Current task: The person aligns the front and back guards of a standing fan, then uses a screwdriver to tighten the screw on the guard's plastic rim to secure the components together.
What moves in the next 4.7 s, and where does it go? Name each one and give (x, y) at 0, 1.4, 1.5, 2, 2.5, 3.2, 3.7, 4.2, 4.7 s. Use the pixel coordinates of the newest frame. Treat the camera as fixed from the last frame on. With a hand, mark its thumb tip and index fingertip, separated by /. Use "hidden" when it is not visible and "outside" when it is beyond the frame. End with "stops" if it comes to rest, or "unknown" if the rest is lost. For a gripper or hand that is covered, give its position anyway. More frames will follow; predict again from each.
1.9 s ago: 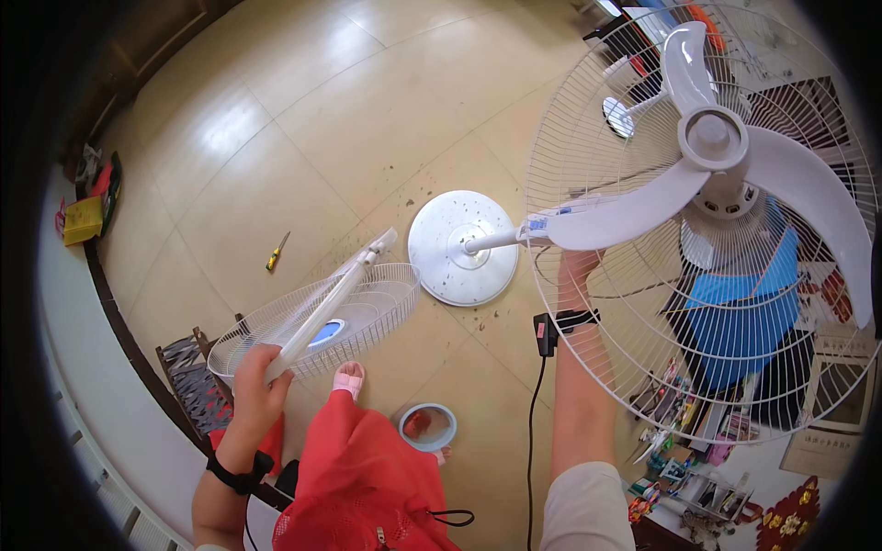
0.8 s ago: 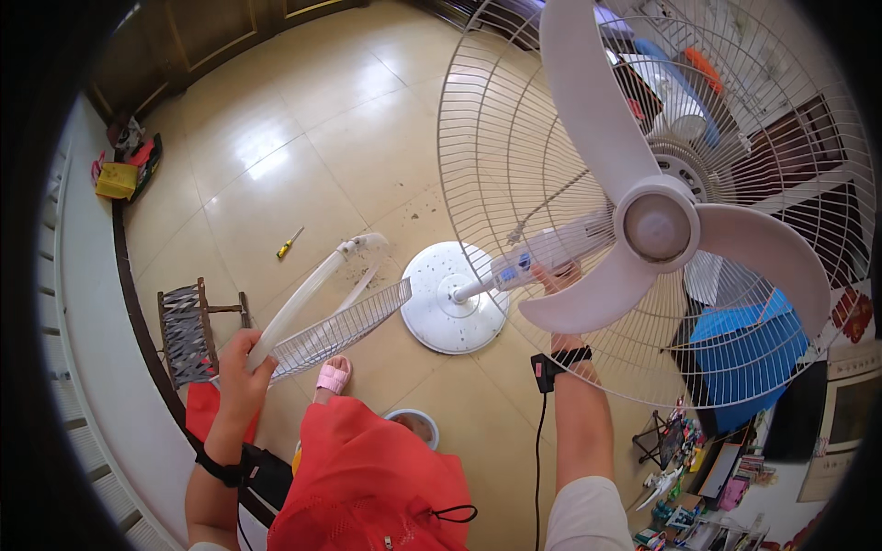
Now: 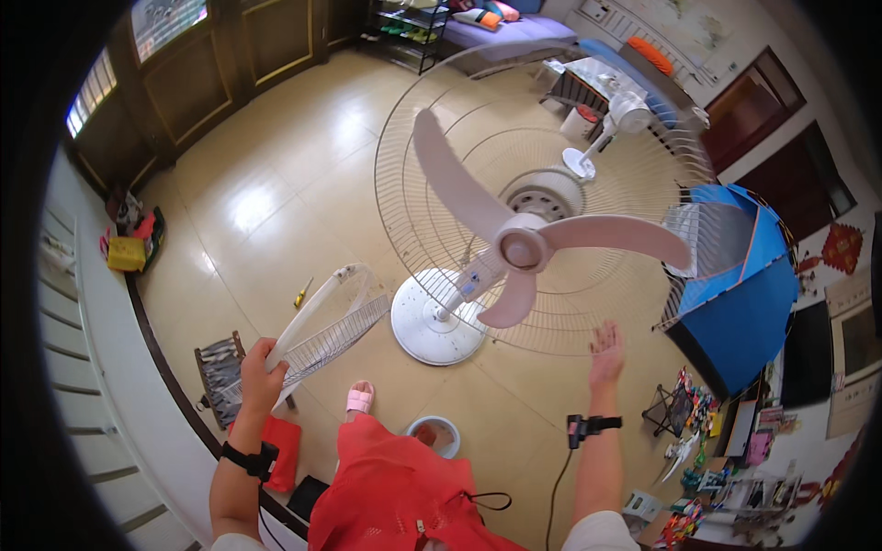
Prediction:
white wire front fan guard with plastic rim: (314, 337) (270, 392) (268, 401) (300, 422) (273, 393) (228, 270) (250, 241) (349, 226) (523, 248)
left hand: (281, 367)/(275, 351) (204, 381)/(197, 352) (195, 382)/(187, 352) (169, 378)/(160, 337) (158, 339)/(153, 297) (157, 221)/(166, 198) (175, 169)/(187, 145) (250, 98)/(312, 4) (343, 175)/(357, 170)
right hand: (612, 333)/(610, 321) (603, 379)/(641, 348) (606, 382)/(644, 350) (545, 432)/(572, 389) (476, 390)/(487, 339) (407, 305)/(409, 277) (416, 312)/(424, 291) (604, 380)/(611, 371) (723, 425)/(720, 422)

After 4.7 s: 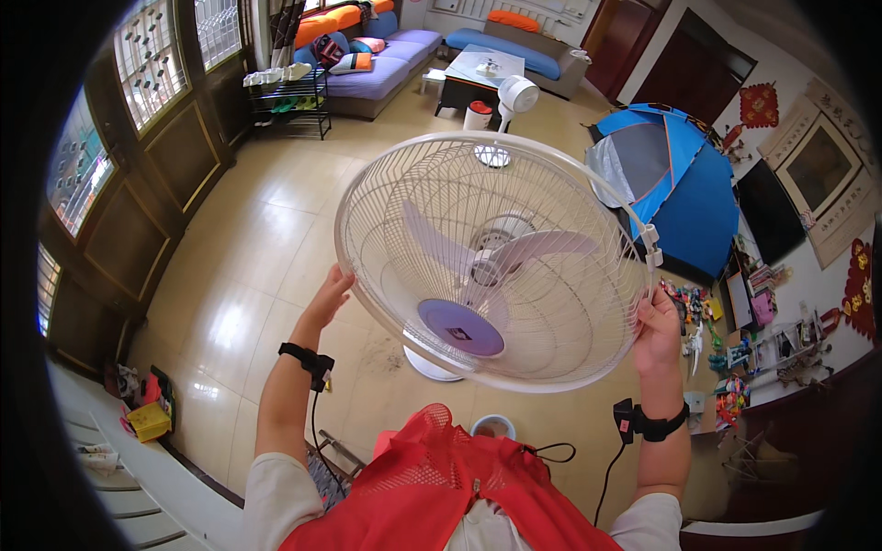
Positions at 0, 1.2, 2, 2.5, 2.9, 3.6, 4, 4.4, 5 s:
white wire front fan guard with plastic rim: (493, 264) (491, 258) (485, 253) (485, 244) (484, 249) (483, 249) (480, 259) (478, 263) (398, 308)
left hand: (350, 269)/(349, 260) (338, 243)/(355, 256) (333, 248)/(339, 243) (325, 249)/(327, 239) (319, 250)/(325, 239) (317, 238)/(332, 236) (322, 245)/(335, 243) (326, 252)/(339, 251) (287, 262)/(274, 226)
right hand: (640, 298)/(640, 297) (638, 272)/(631, 266) (644, 261)/(635, 256) (648, 271)/(639, 258) (644, 273)/(636, 262) (653, 259)/(637, 250) (649, 263)/(630, 240) (635, 265)/(623, 260) (468, 316)/(465, 307)

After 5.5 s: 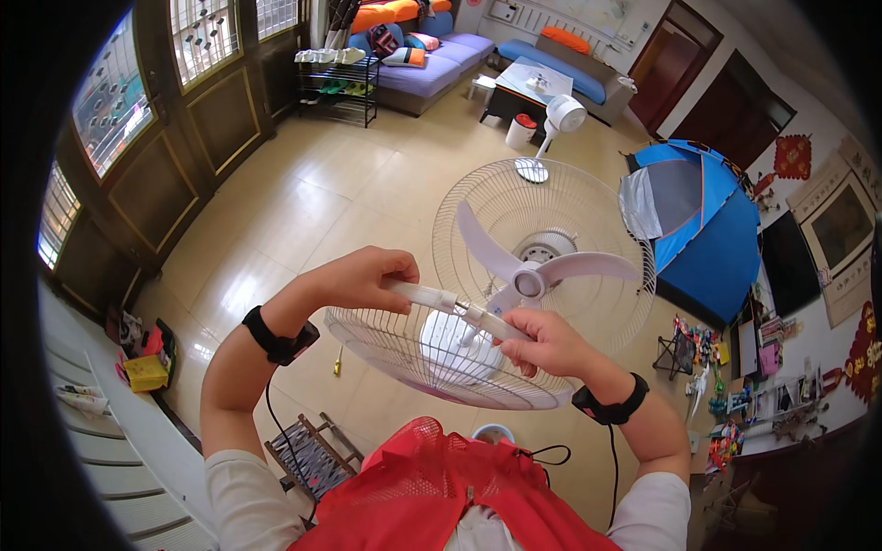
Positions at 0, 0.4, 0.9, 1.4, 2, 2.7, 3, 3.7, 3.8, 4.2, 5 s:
white wire front fan guard with plastic rim: (444, 351) (459, 348) (489, 354) (483, 358) (497, 357) (499, 351) (501, 357) (487, 350) (484, 349) (476, 354) (475, 362)
left hand: (406, 313)/(407, 289) (414, 318)/(418, 293) (421, 335)/(437, 292) (448, 321)/(441, 301) (472, 313)/(457, 310) (500, 309)/(482, 307) (503, 329)/(476, 318) (506, 349)/(480, 330) (506, 347)/(480, 329) (506, 346)/(481, 328) (497, 353)/(473, 338)
right hand: (502, 348)/(497, 343) (517, 355)/(506, 346) (535, 362)/(516, 353) (539, 364)/(527, 360) (554, 360)/(548, 358) (549, 348)/(556, 356) (543, 349)/(549, 357) (539, 360)/(541, 358) (537, 358)/(540, 355) (534, 351)/(537, 346) (529, 354)/(527, 354)

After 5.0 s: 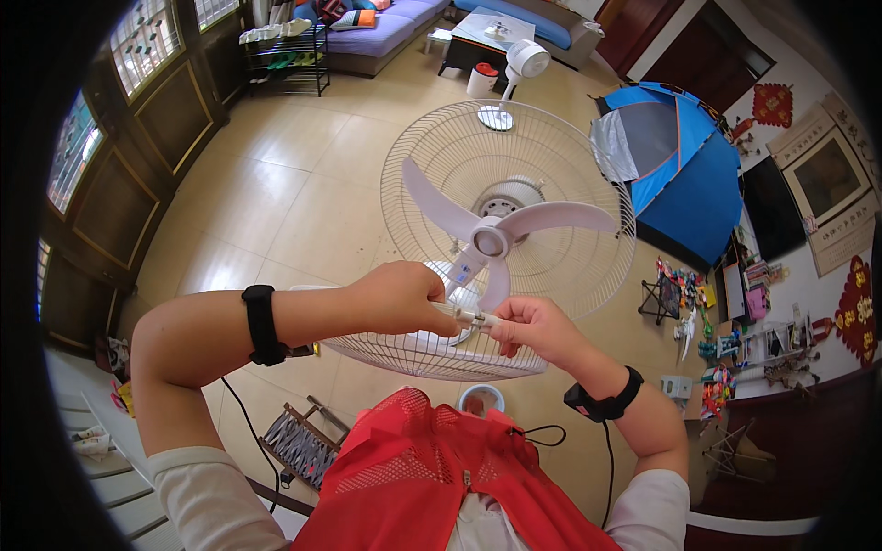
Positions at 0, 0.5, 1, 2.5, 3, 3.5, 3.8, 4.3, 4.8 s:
white wire front fan guard with plastic rim: (430, 344) (442, 356) (440, 356) (469, 354) (475, 342) (481, 300) (506, 274) (527, 257) (522, 253)
left hand: (451, 335)/(425, 316) (435, 344)/(422, 338) (427, 346)/(422, 338) (415, 339)/(407, 329) (408, 320)/(402, 307) (432, 253)/(426, 240) (476, 199)/(465, 190) (498, 168)/(489, 158) (485, 150)/(478, 139)
right hand: (491, 329)/(491, 327) (485, 341)/(490, 348) (475, 347)/(482, 351) (467, 341)/(474, 337) (545, 360)/(539, 327) (575, 339)/(576, 320) (590, 335)/(591, 323) (597, 321)/(599, 308) (571, 339)/(577, 321)

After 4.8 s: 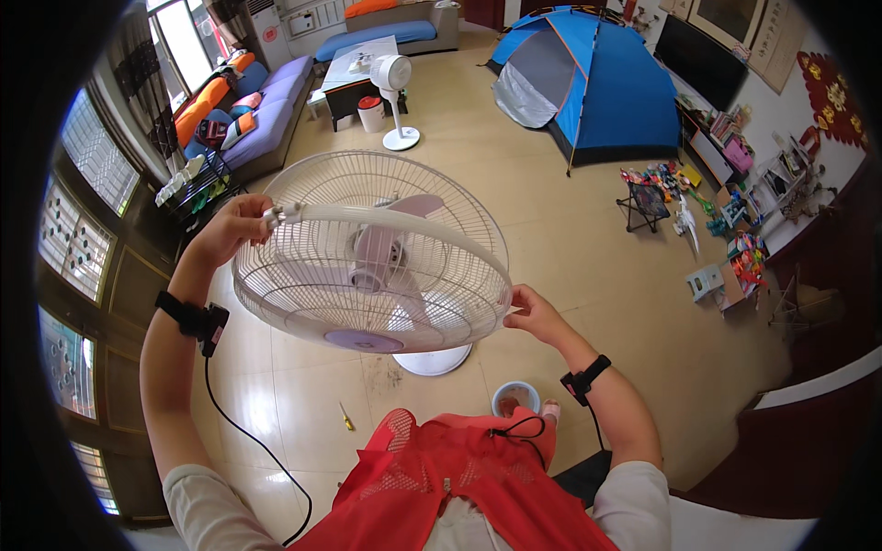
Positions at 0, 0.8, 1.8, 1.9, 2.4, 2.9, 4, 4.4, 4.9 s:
white wire front fan guard with plastic rim: (372, 280) (382, 297) (363, 251) stops
left hand: (267, 231)/(267, 222) (257, 246)/(266, 241) (268, 188)/(271, 184) stops
right hand: (502, 319)/(502, 298) (518, 313)/(518, 292) (506, 267)/(513, 252) (507, 268)/(514, 253) (504, 269)/(514, 251) (503, 267)/(514, 248) (502, 259)/(508, 240) (502, 260)/(510, 236) (502, 261)/(526, 234)

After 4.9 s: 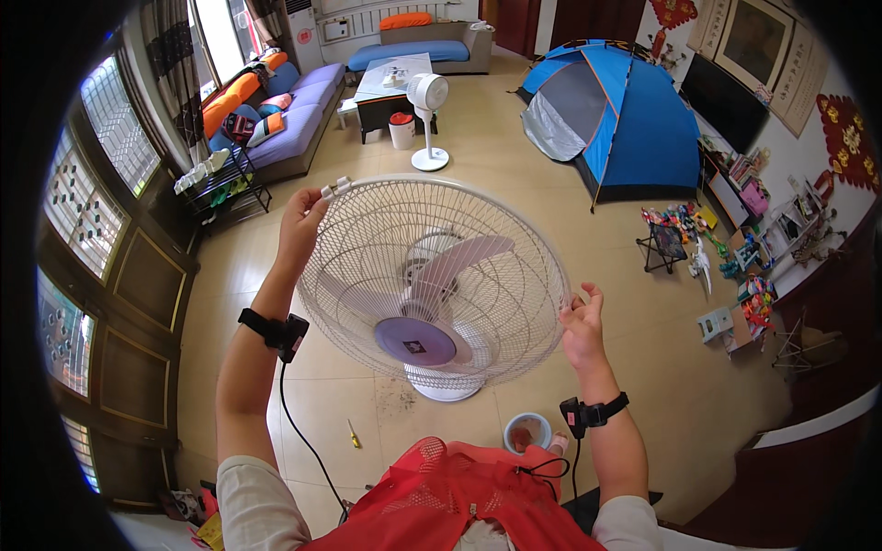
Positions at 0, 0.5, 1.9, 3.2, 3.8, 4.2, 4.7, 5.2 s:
white wire front fan guard with plastic rim: (431, 282) (433, 280) (434, 278) (434, 279) (424, 287) (388, 329) (287, 427) (263, 477)
left hand: (324, 201)/(326, 195) (343, 220)/(328, 193) (351, 238)/(326, 191) (350, 237)/(326, 192) (345, 254)/(318, 207) (272, 296)/(275, 283) (208, 465)/(204, 456) (248, 491)/(242, 486)
right hand: (562, 309)/(581, 283) (562, 307)/(583, 283) (567, 300)/(587, 285) (549, 311)/(569, 282) (550, 327)/(565, 299) (533, 351)/(545, 312) (410, 365)/(398, 331) (319, 396)/(301, 365)

